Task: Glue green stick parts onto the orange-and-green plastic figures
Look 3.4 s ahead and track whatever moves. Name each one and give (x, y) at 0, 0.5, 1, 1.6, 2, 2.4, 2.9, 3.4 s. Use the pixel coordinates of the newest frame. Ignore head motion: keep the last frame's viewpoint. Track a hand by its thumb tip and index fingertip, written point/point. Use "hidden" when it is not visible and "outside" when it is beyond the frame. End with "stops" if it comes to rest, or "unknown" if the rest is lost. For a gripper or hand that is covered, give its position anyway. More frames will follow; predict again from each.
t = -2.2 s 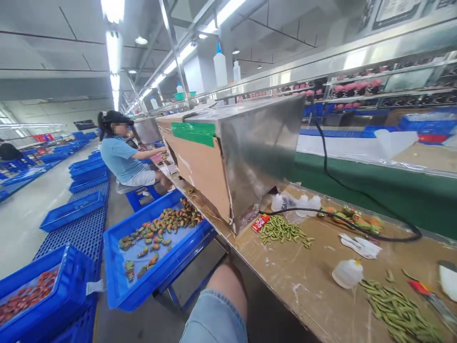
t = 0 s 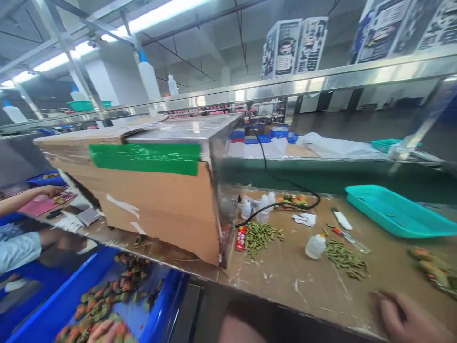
glue bottle with yellow nozzle: (316, 247) (316, 247) (316, 247) (326, 253) (325, 251) (326, 251) (325, 242) (321, 235)
bunch of orange-and-green figures: hidden (295, 252) (295, 246) (304, 240) (300, 250) stops
left hand: (120, 318)/(119, 308) (304, 262)/(310, 256) (309, 264)/(313, 251) (318, 257)/(317, 239) (285, 235)/(285, 223) (288, 240)/(289, 232) (281, 268)/(284, 245) (275, 241)/(268, 225)

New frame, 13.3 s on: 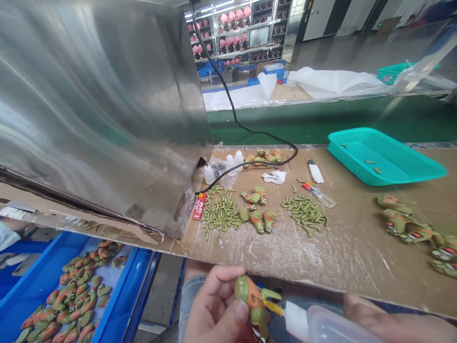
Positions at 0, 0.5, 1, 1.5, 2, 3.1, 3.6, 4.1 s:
glue bottle with yellow nozzle: hidden hidden (312, 255) (289, 226) stops
orange-and-green plastic figure: (251, 304) (248, 299) (244, 287) (219, 286) (195, 284) (237, 301) (241, 306) (244, 309)
left hand: (244, 304)/(243, 274) (243, 302)/(236, 271) (241, 282)/(236, 262) (216, 280)/(211, 265) (191, 276)/(188, 264) unknown

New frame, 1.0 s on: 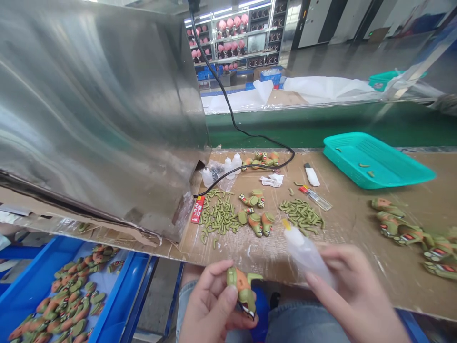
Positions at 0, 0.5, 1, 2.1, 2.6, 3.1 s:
glue bottle with yellow nozzle: (308, 257) (286, 229) stops
orange-and-green plastic figure: (242, 291) (217, 290) (194, 289) (236, 305) (239, 309) (242, 313)
left hand: (239, 286)/(234, 265) (214, 284)/(210, 269) (189, 280)/(186, 268) unknown
right hand: (298, 256)/(308, 246) (247, 254)/(243, 250) (208, 243)/(210, 239) (254, 300)/(244, 305) unknown

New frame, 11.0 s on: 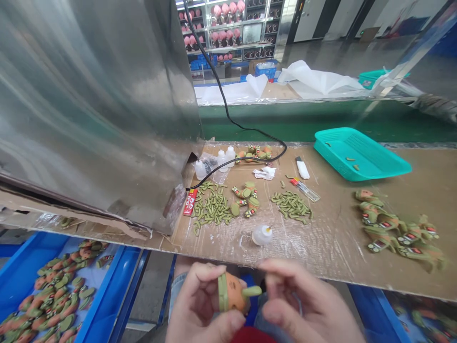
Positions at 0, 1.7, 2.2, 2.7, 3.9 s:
glue bottle with yellow nozzle: (262, 234) hidden hidden (298, 276) (273, 223)
orange-and-green plastic figure: (233, 294) (228, 299) (226, 300) (227, 290) (208, 274)
left hand: (240, 313)/(223, 274) (223, 293)/(223, 269) (221, 299)/(218, 271) (221, 285)/(218, 266) (202, 263)/(201, 255)

